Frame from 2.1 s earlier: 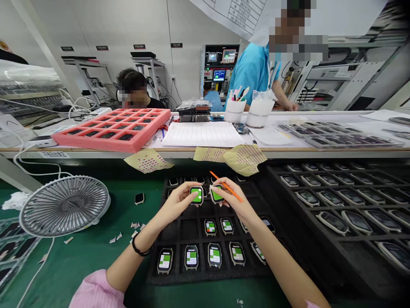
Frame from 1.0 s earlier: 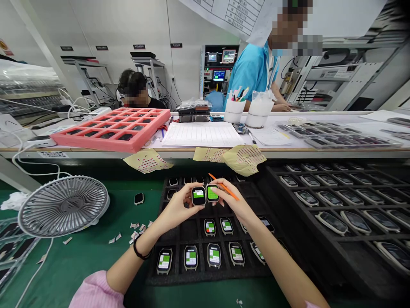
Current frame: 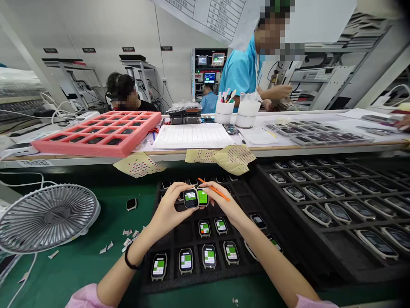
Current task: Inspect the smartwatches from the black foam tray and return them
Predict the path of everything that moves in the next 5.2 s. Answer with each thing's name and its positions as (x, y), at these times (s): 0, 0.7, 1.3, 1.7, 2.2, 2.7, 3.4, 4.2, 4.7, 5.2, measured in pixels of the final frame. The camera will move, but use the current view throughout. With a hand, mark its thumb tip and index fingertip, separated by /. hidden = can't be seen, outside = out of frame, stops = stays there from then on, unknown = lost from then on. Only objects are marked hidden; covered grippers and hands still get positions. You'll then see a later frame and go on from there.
orange stick tool: (214, 190) (210, 195) (216, 196) (213, 195) (216, 188) (247, 208) (247, 210) (248, 197) (214, 196) (220, 191)
silver smartwatch: (190, 198) (193, 205) (192, 201) (191, 204) (192, 202) (194, 208) (195, 207) (195, 204) (183, 205) (189, 196)
silver smartwatch: (202, 198) (200, 203) (206, 199) (206, 201) (203, 200) (202, 205) (203, 205) (202, 202) (195, 201) (203, 194)
left hand: (194, 205)/(195, 188) (193, 207)/(202, 192) (194, 205)/(196, 191) (195, 205)/(198, 191) (194, 205)/(198, 191) (201, 215)/(202, 195) (199, 213)/(203, 194) (198, 212)/(201, 193) (203, 211)/(197, 188) (198, 206)/(191, 187)
right hand: (204, 189)/(200, 189) (200, 196)/(196, 189) (205, 205)/(191, 191) (204, 210)/(192, 191) (213, 188)/(200, 183) (248, 190)/(235, 211) (242, 194)/(232, 214) (246, 188)/(225, 203) (197, 204)/(213, 201) (206, 194)/(221, 199)

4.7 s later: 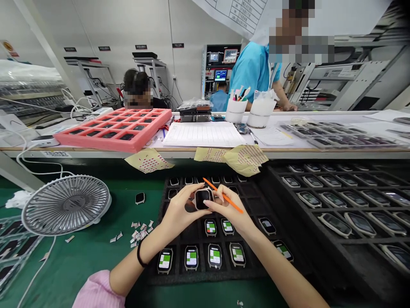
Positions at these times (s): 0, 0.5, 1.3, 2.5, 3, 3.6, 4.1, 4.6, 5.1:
orange stick tool: (224, 196) (230, 191) (228, 187) (259, 186) (239, 193) (220, 217) (218, 223) (215, 224) (226, 228)
silver smartwatch: (192, 202) (197, 194) (199, 195) (173, 208) (175, 201) (197, 202) (202, 212) (201, 212) (202, 219)
silver smartwatch: (204, 199) (212, 192) (219, 194) (250, 190) stops
left hand: (211, 210)/(206, 186) (206, 204)/(200, 184) (207, 205)/(202, 186) (176, 212)/(176, 198) (181, 210)/(178, 194) (195, 203)/(201, 195) (198, 212)/(204, 207) (199, 211)/(206, 211) (199, 216)/(205, 215)
right hand: (206, 202)/(222, 201) (216, 192)/(230, 199) (217, 182)/(228, 193) (247, 183)/(258, 190) (227, 194)/(238, 202) (206, 219)/(213, 235) (211, 223)/(203, 227) (206, 225)/(203, 227) (215, 226)/(205, 228)

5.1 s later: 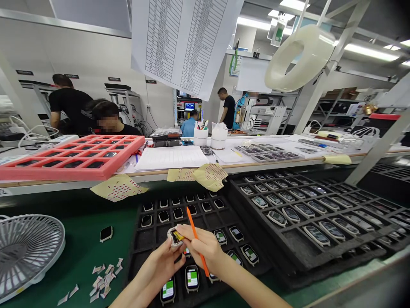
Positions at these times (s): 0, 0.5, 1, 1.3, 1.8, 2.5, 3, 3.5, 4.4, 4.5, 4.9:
orange stick tool: (197, 241) (193, 246) (192, 242) (194, 242) (217, 236) (211, 236) (212, 233) (201, 204) (202, 206) stops
silver smartwatch: (176, 237) (176, 236) (181, 237) (172, 232) (142, 243) (142, 241) (142, 241) hidden hidden hidden hidden
silver smartwatch: (187, 249) (187, 249) (187, 249) (187, 249) (187, 249) (189, 251) (187, 241) (170, 214) (173, 214) stops
silver smartwatch: (204, 245) (204, 245) (204, 245) (204, 245) (204, 245) (203, 246) (202, 240) (187, 208) (187, 211) stops
left hand: (174, 236)/(180, 235) (175, 233)/(181, 237) (178, 236)/(188, 243) (171, 228)/(179, 232) (145, 247)/(152, 236) (191, 256)/(192, 241) (190, 252)/(191, 234) (174, 212)/(175, 206) (175, 210)/(177, 205) stops
right hand: (188, 242)/(179, 246) (183, 250)/(182, 256) (184, 249)/(180, 255) (182, 246)/(183, 252) (201, 227)/(208, 237) (204, 230)/(202, 235) (201, 226)/(199, 233) (187, 208)/(184, 201) (189, 209)/(184, 203) stops

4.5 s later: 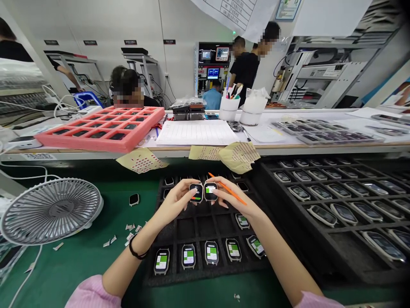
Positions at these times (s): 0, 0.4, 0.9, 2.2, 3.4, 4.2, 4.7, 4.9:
right hand: (212, 190)/(207, 183) (213, 190)/(209, 184) (213, 190)/(208, 182) (209, 193)/(206, 185) (209, 194)/(204, 184) (205, 198)/(204, 186) (207, 188)/(206, 189) (206, 195)/(204, 187)

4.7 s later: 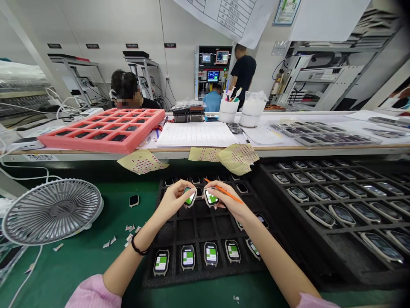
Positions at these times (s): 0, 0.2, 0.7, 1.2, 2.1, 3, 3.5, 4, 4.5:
orange stick tool: (224, 191) (222, 191) (224, 189) (221, 192) (224, 189) (221, 190) (215, 199) (225, 205) (220, 204)
silver smartwatch: (190, 198) (192, 194) (196, 190) (192, 188) (192, 188) (188, 185) (193, 202) (194, 208) (194, 206)
silver smartwatch: (211, 197) (208, 195) (212, 194) (206, 193) (212, 194) (207, 193) (201, 200) (206, 206) (205, 204)
left hand: (196, 188)/(194, 190) (198, 191)/(197, 188) (196, 192)/(198, 181) (196, 191)/(194, 180) (194, 189)/(195, 178) (193, 193)/(191, 176) (199, 204)/(204, 192) (204, 211)/(211, 195) (205, 209)/(211, 194)
right hand: (207, 189)/(205, 190) (206, 195)/(203, 188) (208, 188)/(207, 188) (205, 200)/(202, 187) (208, 187)/(206, 186) (207, 193)/(202, 185) (201, 201)/(196, 187) (205, 211)/(197, 198) (200, 208)/(197, 196)

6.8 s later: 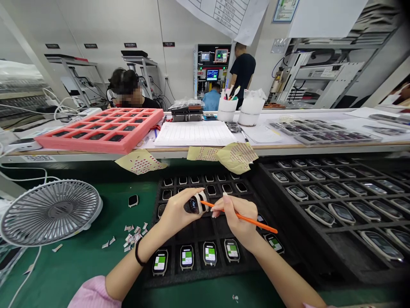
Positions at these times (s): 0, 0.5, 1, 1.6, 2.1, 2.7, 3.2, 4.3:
orange stick tool: (240, 216) (235, 211) (241, 206) (240, 204) (236, 200) (226, 204) (262, 209) (269, 213)
silver smartwatch: (193, 204) (193, 202) (144, 192) (146, 197) (148, 203) stops
silver smartwatch: (204, 202) (203, 200) (150, 193) (150, 198) (162, 187) (195, 215) (180, 210) (182, 208)
left hand: (200, 209)/(205, 191) (200, 207)/(205, 190) (148, 200)/(151, 189) (150, 203)/(154, 194) (167, 195)/(168, 183) (201, 224)/(202, 200) (188, 218)/(189, 204) (242, 232)/(240, 214)
right hand: (223, 197)/(211, 212) (221, 194)/(211, 211) (226, 189)/(216, 203) (225, 189)/(216, 201) (225, 187)/(210, 197) (212, 191)/(211, 210) (249, 203)/(250, 211) (259, 209)/(255, 213)

